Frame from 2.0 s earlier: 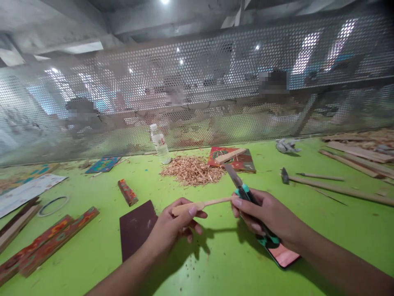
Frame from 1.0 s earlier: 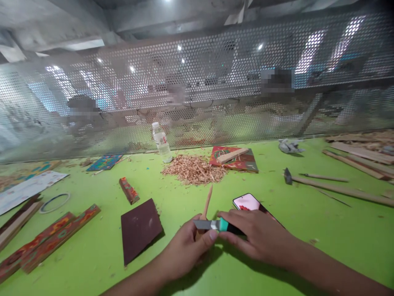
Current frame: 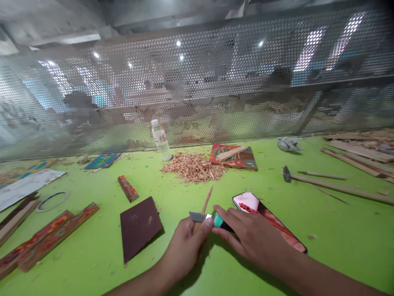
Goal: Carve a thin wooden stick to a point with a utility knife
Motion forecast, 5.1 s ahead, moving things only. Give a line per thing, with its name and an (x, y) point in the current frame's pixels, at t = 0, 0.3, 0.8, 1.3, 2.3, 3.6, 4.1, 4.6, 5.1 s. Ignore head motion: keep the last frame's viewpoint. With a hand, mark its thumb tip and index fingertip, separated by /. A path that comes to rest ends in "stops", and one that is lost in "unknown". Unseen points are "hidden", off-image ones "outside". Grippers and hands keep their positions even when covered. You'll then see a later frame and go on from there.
thin wooden stick: (204, 211) (202, 208) (210, 217) (205, 212) (203, 212) (206, 211) (205, 211) (202, 207) (204, 210)
teal and black utility knife: (222, 222) (223, 218) (228, 215) (233, 215) (221, 226) (224, 228) (221, 227) (226, 216) (224, 226)
left hand: (214, 216)/(206, 238) (212, 216)/(206, 234) (229, 241)/(216, 239) (219, 225)/(208, 234) (216, 219)/(209, 238) (214, 222)/(217, 235) (215, 218)/(213, 236) (213, 215)/(206, 236) (217, 220)/(216, 234)
right hand: (215, 228)/(213, 209) (218, 225)/(214, 203) (213, 221)/(218, 223) (219, 221)/(234, 224) (216, 233)/(214, 218) (219, 232)/(211, 213) (216, 233)/(214, 211) (220, 223)/(216, 199) (219, 231)/(210, 210)

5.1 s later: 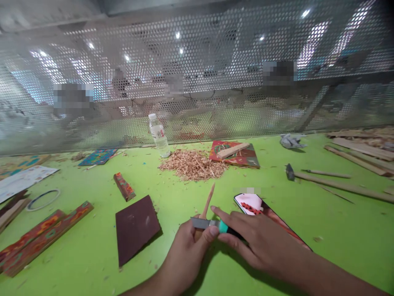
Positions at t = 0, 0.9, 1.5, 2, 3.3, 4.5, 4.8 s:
teal and black utility knife: (227, 229) (222, 228) (225, 229) (223, 226) (230, 233) (227, 233) (238, 215)
left hand: (220, 223)/(218, 237) (215, 218)/(210, 238) (221, 222)/(214, 239) (217, 216)/(205, 240) (225, 235)/(218, 241) (222, 226)/(210, 259) (217, 225)/(209, 251)
right hand: (221, 234)/(211, 210) (218, 237)/(211, 209) (219, 238)/(213, 212) (221, 232)/(214, 205) (225, 243)/(217, 221) (222, 244)/(218, 219) (231, 222)/(226, 201)

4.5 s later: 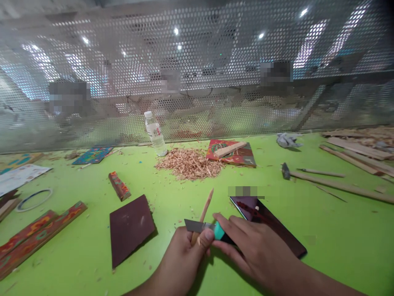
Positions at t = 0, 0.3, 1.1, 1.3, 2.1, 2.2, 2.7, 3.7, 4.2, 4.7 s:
teal and black utility knife: (222, 234) (232, 215) (257, 190) (260, 191) (254, 189) (248, 193) (227, 232) (221, 231) (224, 229) (224, 232)
left hand: (216, 227)/(204, 260) (212, 226)/(204, 252) (205, 215)/(205, 246) (206, 215)/(205, 247) (202, 214)/(205, 227) (203, 215)/(206, 227) (218, 233)/(215, 242) (216, 225)/(203, 250) (215, 230)/(208, 247) (222, 234)/(217, 251)
right hand: (216, 245)/(213, 219) (226, 223)/(221, 201) (249, 201)/(258, 200) (254, 203)/(260, 200) (241, 195)/(244, 195) (236, 198)/(238, 199) (222, 241)/(218, 235) (216, 243)/(212, 220) (220, 237)/(212, 219) (220, 243)/(211, 222)

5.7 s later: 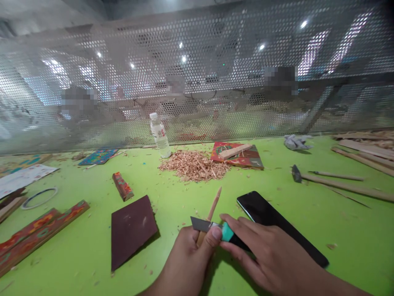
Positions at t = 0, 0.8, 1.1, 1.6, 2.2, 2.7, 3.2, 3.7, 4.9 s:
thin wooden stick: (209, 218) (210, 217) (211, 218) (210, 218) (210, 217) (212, 220) (211, 217) (217, 227) (201, 224)
teal and black utility knife: (230, 234) (234, 234) (233, 236) (233, 236) (235, 231) (233, 239) (232, 228) (252, 210) (250, 210)
left hand: (225, 227)/(207, 260) (228, 232)/(215, 249) (228, 232)/(213, 258) (227, 228)/(212, 263) (226, 233)/(219, 249) (227, 235)/(227, 252) (223, 229)/(212, 255) (225, 231)/(229, 238) (198, 214)/(214, 242)
right hand: (225, 247)/(219, 222) (230, 242)/(220, 220) (230, 247)/(220, 222) (228, 248)/(220, 219) (232, 238)/(221, 215) (228, 247)/(217, 224) (230, 237)/(222, 211) (246, 215)/(239, 197) (243, 217)/(236, 200)

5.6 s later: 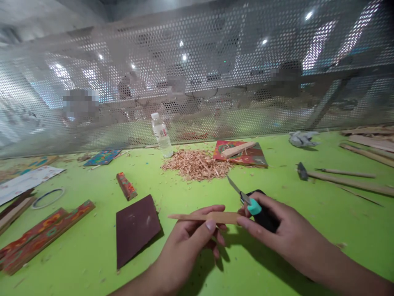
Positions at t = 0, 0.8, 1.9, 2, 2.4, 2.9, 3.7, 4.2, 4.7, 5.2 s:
thin wooden stick: (207, 217) (225, 244) (225, 251) (225, 250) (233, 258) (229, 256) (214, 239) (214, 238) (211, 236) (210, 233)
teal and black utility knife: (257, 210) (265, 198) (260, 207) (260, 207) (265, 205) (268, 207) (245, 229) (242, 244) (240, 240) (239, 240)
left hand: (217, 218)/(225, 212) (227, 231)/(237, 236) (231, 243)/(232, 263) (233, 242)/(233, 265) (245, 261)/(253, 270) (245, 264)/(252, 264) (239, 246)/(230, 258) (235, 245)/(231, 259) (233, 239)/(232, 249) (229, 231)/(221, 275)
right hand: (236, 215)/(243, 218) (240, 199)/(244, 202) (241, 210)/(242, 211) (240, 211)/(242, 212) (241, 207)/(241, 206) (242, 211)/(242, 211) (235, 239)/(241, 236) (236, 256)/(241, 253) (233, 252)/(222, 231) (232, 252)/(219, 218)

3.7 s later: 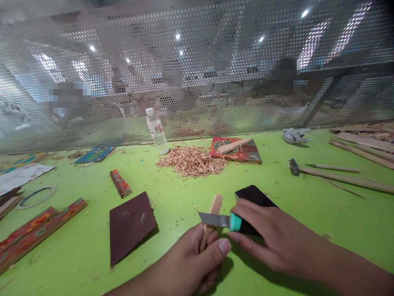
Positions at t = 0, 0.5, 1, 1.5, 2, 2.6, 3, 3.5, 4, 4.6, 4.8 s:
thin wooden stick: (208, 234) (208, 233) (206, 231) (205, 228) (202, 226) stops
teal and black utility knife: (239, 224) (236, 237) (234, 234) (233, 234) (228, 230) (234, 212) (231, 230) (226, 228) (233, 211) (228, 225) (228, 213)
left hand: (233, 240)/(224, 252) (229, 239)/(225, 253) (227, 233)/(226, 243) (223, 226)/(215, 269) (219, 218)/(213, 244) (219, 218)/(216, 234) (223, 222)/(224, 245) (214, 214)/(207, 268) (221, 218)/(223, 228) (216, 214)/(206, 273) (215, 215)/(218, 258)
right hand: (229, 233)/(235, 230) (229, 249)/(235, 246) (227, 246)/(216, 226) (226, 246)/(214, 213) (222, 241)/(216, 209) (230, 219)/(221, 195) (226, 239)/(212, 212) (221, 236)/(213, 205) (228, 217)/(219, 193) (221, 234)/(212, 205) (225, 216)/(218, 193)

